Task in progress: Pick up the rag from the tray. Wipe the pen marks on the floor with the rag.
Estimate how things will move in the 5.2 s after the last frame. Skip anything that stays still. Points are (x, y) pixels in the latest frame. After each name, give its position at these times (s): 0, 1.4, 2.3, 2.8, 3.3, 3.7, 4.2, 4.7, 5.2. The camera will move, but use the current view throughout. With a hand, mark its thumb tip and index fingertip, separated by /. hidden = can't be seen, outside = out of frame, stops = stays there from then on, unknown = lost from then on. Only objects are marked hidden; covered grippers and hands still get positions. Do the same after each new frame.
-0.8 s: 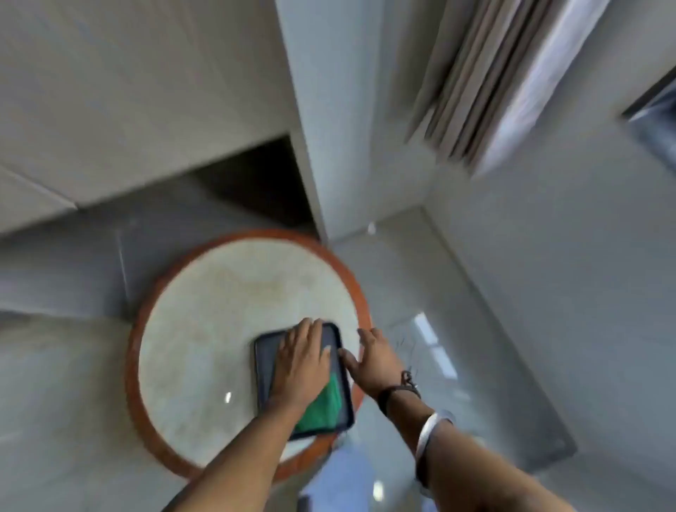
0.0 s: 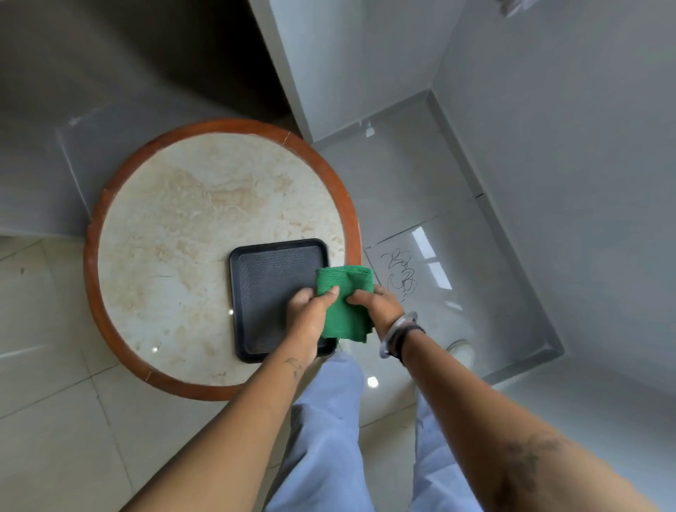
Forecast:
green folded rag: (344, 302) (430, 269) (404, 292) (401, 298) (398, 291) (396, 293) (395, 256) (383, 244) (435, 262)
left hand: (338, 291)/(335, 296) (369, 318)/(371, 278) (379, 316)/(370, 277) (383, 310)/(369, 270) (383, 309)/(368, 269) (383, 309)/(369, 269) (385, 308)/(370, 268) (383, 309)/(369, 269) (386, 305)/(373, 272)
right hand: (345, 301)/(345, 296) (411, 284)/(424, 269) (413, 306)/(404, 292) (414, 317)/(402, 305) (407, 310)/(398, 295) (410, 314)/(399, 299) (398, 282)/(394, 263) (385, 270)/(381, 254) (432, 277)/(433, 266)

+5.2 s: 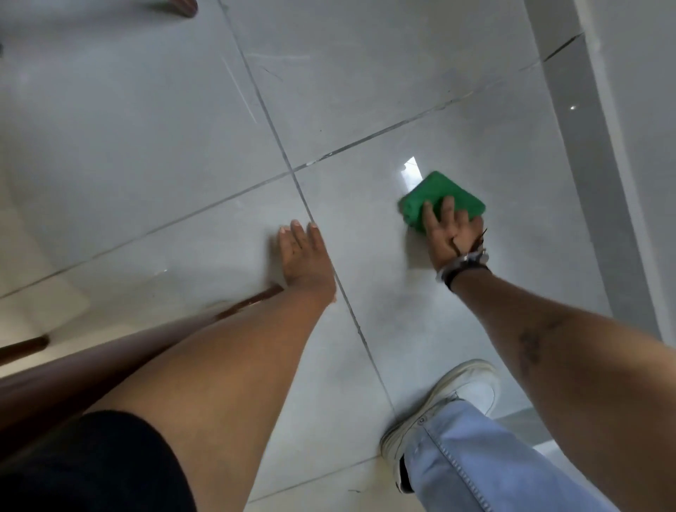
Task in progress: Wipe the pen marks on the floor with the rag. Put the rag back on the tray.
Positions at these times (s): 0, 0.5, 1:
green folded rag: (440, 204) (468, 384) hidden
left hand: (331, 291)/(308, 221) (366, 326)/(371, 328) unknown
right hand: (430, 235)/(434, 213) (575, 417)/(469, 349) unknown

